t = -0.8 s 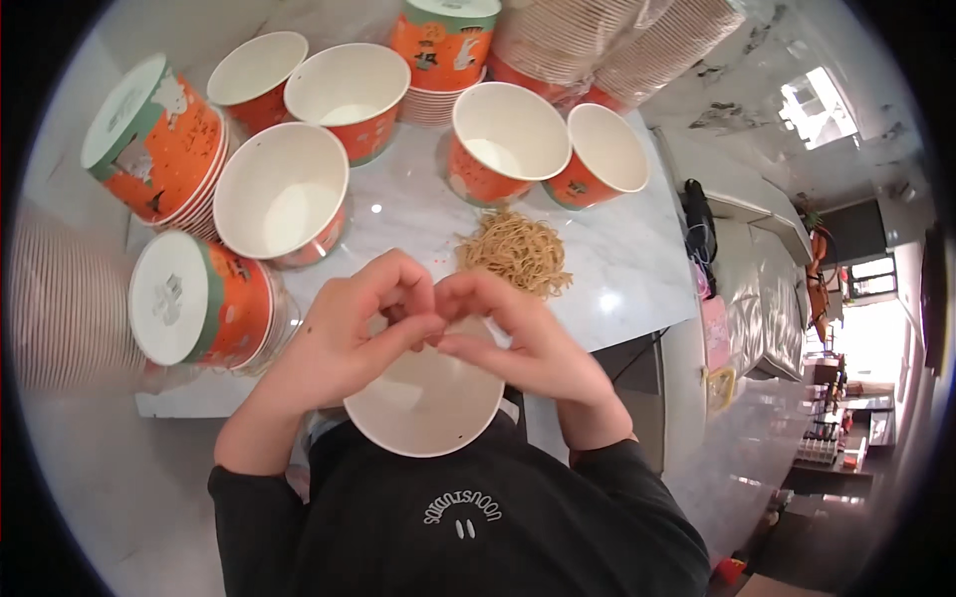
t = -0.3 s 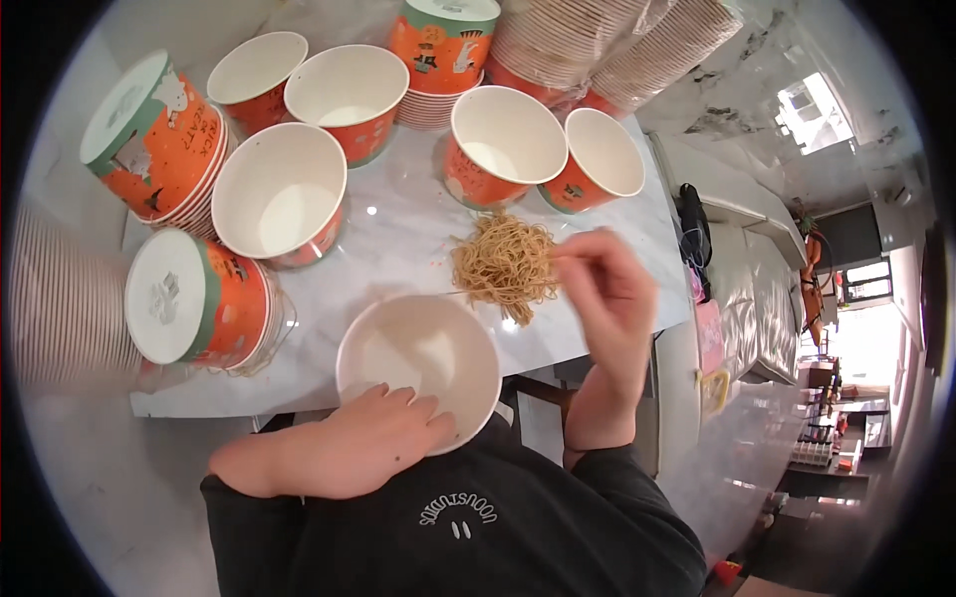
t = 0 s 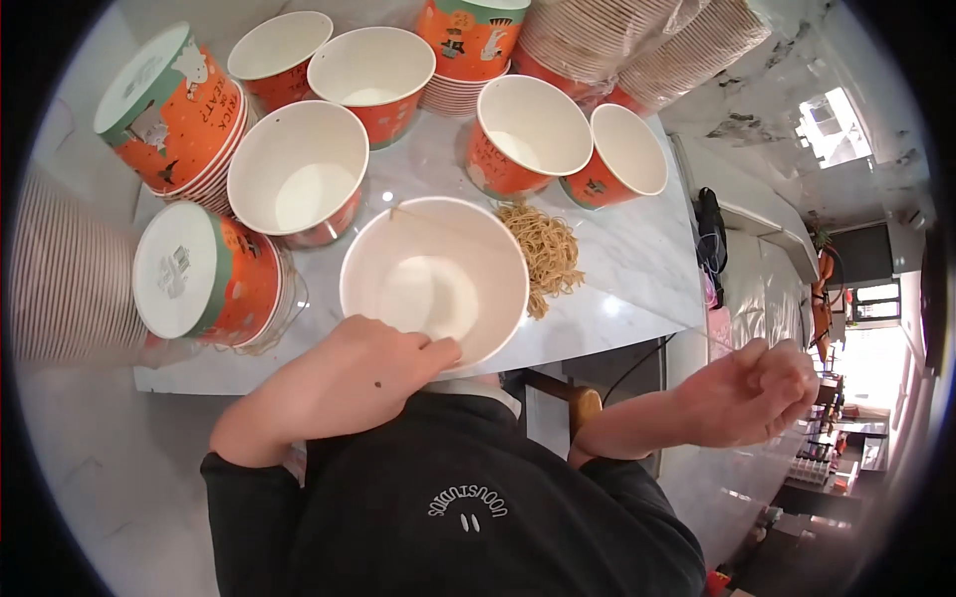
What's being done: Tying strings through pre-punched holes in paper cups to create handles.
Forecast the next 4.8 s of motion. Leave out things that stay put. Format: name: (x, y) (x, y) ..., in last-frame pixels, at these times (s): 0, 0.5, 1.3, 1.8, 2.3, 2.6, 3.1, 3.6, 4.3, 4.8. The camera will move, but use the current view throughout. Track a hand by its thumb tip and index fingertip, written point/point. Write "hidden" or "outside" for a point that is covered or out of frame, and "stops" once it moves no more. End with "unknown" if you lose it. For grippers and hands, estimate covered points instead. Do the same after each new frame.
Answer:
orange Halloween paper cup: (435, 284) (452, 295) (455, 297) (435, 302) (433, 290) (448, 280) (468, 290) (433, 294) (418, 271) (394, 317)
piece of tan twine: (448, 240) (474, 288) (480, 264) (463, 272) (487, 274) (454, 273) (465, 280) (465, 313) (447, 290) (394, 329)
left hand: (413, 373)/(440, 358) (427, 329)/(454, 257) (429, 339)/(468, 252) (444, 285)/(460, 269) (443, 290)/(445, 294) (445, 280)/(451, 286) (438, 276)/(458, 235) (426, 274)/(428, 266) (422, 310)/(421, 305) (428, 329)/(436, 350)
right hand: (784, 376)/(780, 372) (489, 298)/(495, 290) (493, 279)/(497, 268) (480, 295)/(477, 277) (536, 269)/(529, 249) (495, 306)/(474, 258) (493, 300)/(482, 281) (491, 398)/(468, 381) (476, 303)/(476, 291) (468, 294)/(466, 282)

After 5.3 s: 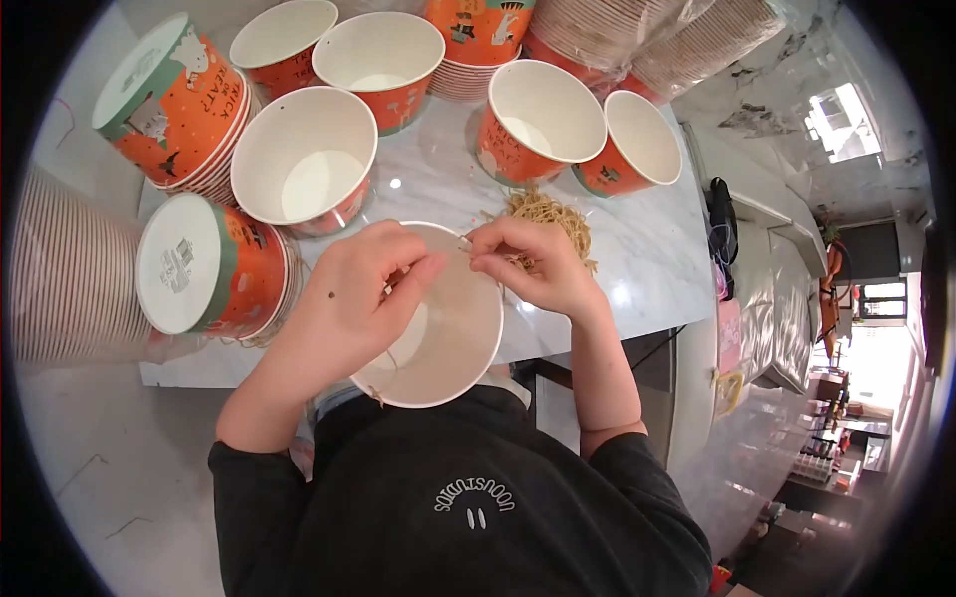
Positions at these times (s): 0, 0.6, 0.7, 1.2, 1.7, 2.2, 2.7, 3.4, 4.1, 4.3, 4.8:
orange Halloween paper cup: (426, 316) (429, 324) (430, 325) (413, 336) (410, 336) (414, 339) (408, 344) (426, 336) (420, 346) stops
piece of tan twine: (391, 306) (427, 265) (428, 266) (404, 277) (388, 289) (390, 289) (386, 297) (394, 325) (384, 340) stops
left hand: (430, 267)/(418, 270) (431, 275)/(423, 254) (433, 277)/(422, 253) (435, 282)/(444, 260) (440, 273)/(438, 269) (433, 275)/(433, 265) (430, 271)/(433, 258) (440, 259)/(450, 241) (439, 266)/(434, 254) (445, 268)/(432, 265) (437, 271)/(424, 273)
right hand: (478, 264)/(477, 254) (475, 260)/(468, 245) (473, 264)/(463, 249) (473, 287)/(466, 270) (456, 300)/(461, 283) (454, 292)/(461, 281) (453, 282)/(454, 271) (463, 256)/(470, 250) (466, 254)/(458, 255) (460, 265)/(458, 258) (456, 281)/(452, 260)

